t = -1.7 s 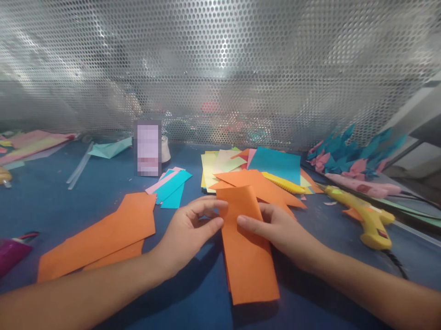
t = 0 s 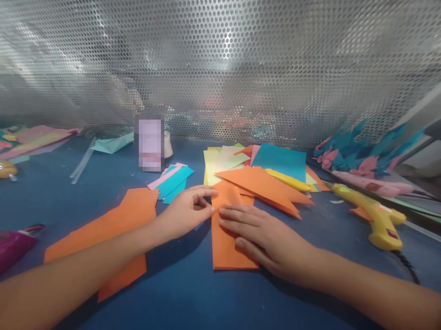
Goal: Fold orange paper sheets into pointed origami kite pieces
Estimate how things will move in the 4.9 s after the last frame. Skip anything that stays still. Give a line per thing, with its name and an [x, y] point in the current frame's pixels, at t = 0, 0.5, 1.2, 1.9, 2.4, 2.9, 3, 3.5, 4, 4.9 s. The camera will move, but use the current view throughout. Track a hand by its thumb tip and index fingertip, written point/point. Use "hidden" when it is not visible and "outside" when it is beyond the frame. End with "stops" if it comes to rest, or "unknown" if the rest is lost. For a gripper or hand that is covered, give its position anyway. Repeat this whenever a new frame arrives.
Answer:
left hand: [215, 208]/[219, 195] [210, 210]/[219, 199] [214, 217]/[220, 206] [213, 216]/[218, 204] [213, 217]/[221, 205] [216, 219]/[224, 215] [216, 219]/[223, 216] [217, 218]/[222, 218] [223, 224]/[225, 219] [224, 233]/[224, 220]
right hand: [236, 240]/[217, 226] [233, 250]/[215, 228] [232, 251]/[212, 235] unknown

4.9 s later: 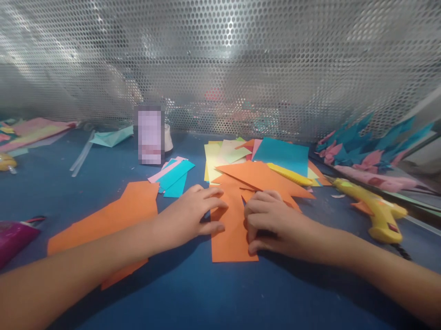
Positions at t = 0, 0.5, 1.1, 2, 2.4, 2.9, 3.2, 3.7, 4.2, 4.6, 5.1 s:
orange paper sheet: [232, 223] [232, 222] [231, 223] [231, 223] [236, 216] [236, 238] [228, 225] [235, 221] [229, 220] [231, 219] [234, 227]
left hand: [225, 226]/[225, 214] [225, 226]/[224, 214] [223, 226]/[225, 213] [218, 209]/[217, 180] [213, 185]/[210, 172] [221, 198]/[228, 192] [224, 194]/[231, 206] [230, 207]/[232, 210] [228, 202]/[230, 204] [228, 205]/[226, 207] [230, 206]/[229, 200]
right hand: [245, 248]/[252, 245] [240, 228]/[244, 211] [240, 228]/[237, 189] [241, 226]/[239, 174] [256, 198]/[242, 185] [247, 216]/[237, 218] [244, 213]/[253, 222] [244, 215]/[238, 198] [245, 205]/[253, 212] [245, 203]/[247, 196] [241, 210]/[250, 221]

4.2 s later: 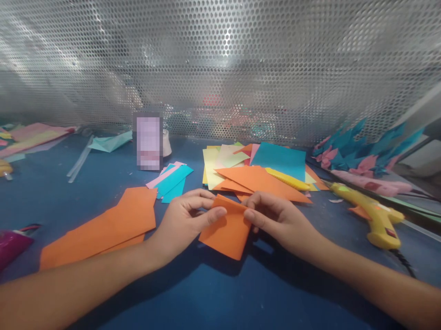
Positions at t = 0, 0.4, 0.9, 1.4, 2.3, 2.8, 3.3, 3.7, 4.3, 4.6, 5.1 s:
orange paper sheet: [227, 227] [228, 226] [232, 234] [231, 238] [230, 233] [229, 230] [229, 227] [234, 230] [219, 223] [216, 209] [222, 218]
left hand: [226, 209]/[228, 210] [226, 212]/[223, 213] [228, 212]/[226, 207] [227, 214]/[226, 211] [223, 205]/[216, 212] [219, 204]/[212, 213] [219, 200]/[211, 210] [225, 210]/[217, 211] [221, 199]/[210, 210] [215, 191]/[210, 194] [203, 183]/[219, 190]
right hand: [242, 212]/[251, 218] [242, 209]/[245, 202] [238, 217]/[248, 228] [239, 220]/[240, 228] [239, 210]/[248, 226] [243, 206]/[251, 223] [240, 212]/[252, 235] [239, 215]/[249, 235] [233, 233]/[248, 254] [241, 220]/[241, 221] [235, 231]/[231, 202]

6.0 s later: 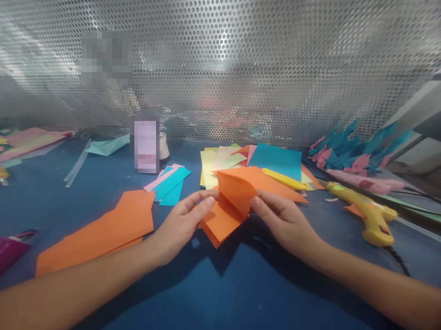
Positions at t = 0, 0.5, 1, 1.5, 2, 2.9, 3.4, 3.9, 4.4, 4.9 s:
orange paper sheet: [229, 207] [242, 220] [237, 241] [233, 235] [235, 257] [231, 262] stops
left hand: [214, 195]/[221, 197] [226, 221]/[231, 212] [237, 241]/[249, 217] [214, 220]/[205, 176] [226, 251]/[235, 251] [223, 263]/[224, 219] [224, 264]/[223, 219] [224, 264]/[223, 220] [225, 263]/[222, 221] [224, 262]/[218, 226]
right hand: [247, 200]/[238, 203] [252, 188]/[251, 200] [250, 200]/[250, 207] [247, 202]/[241, 194] [247, 212]/[234, 206] [245, 238]/[226, 231] [244, 240]/[226, 236] stops

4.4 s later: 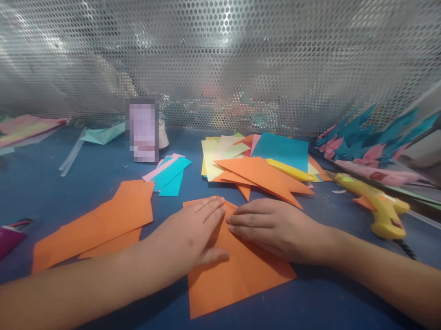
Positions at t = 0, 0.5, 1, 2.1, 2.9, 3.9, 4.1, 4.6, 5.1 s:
left hand: [228, 255]/[225, 212] [227, 254]/[220, 218] [223, 253]/[219, 225] [227, 254]/[228, 215] [227, 254]/[225, 219] [227, 252]/[222, 226] [227, 253]/[220, 227] [215, 215]/[207, 188] [200, 198]/[203, 181]
right hand: [247, 235]/[230, 232] [249, 235]/[229, 232] [248, 235]/[228, 232] [245, 222]/[235, 227] [241, 232]/[229, 228] [256, 228]/[266, 237] [258, 226]/[271, 239] [241, 234]/[226, 226] [241, 236]/[226, 226]

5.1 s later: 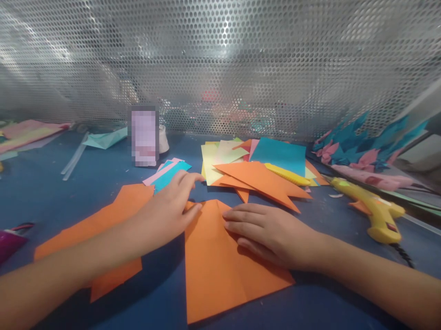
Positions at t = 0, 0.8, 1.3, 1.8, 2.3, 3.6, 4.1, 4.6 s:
left hand: [199, 202]/[202, 185] [213, 223]/[213, 231] [223, 233]/[221, 242] [222, 232]/[221, 243] [222, 237]/[224, 238] [208, 229]/[205, 230] unknown

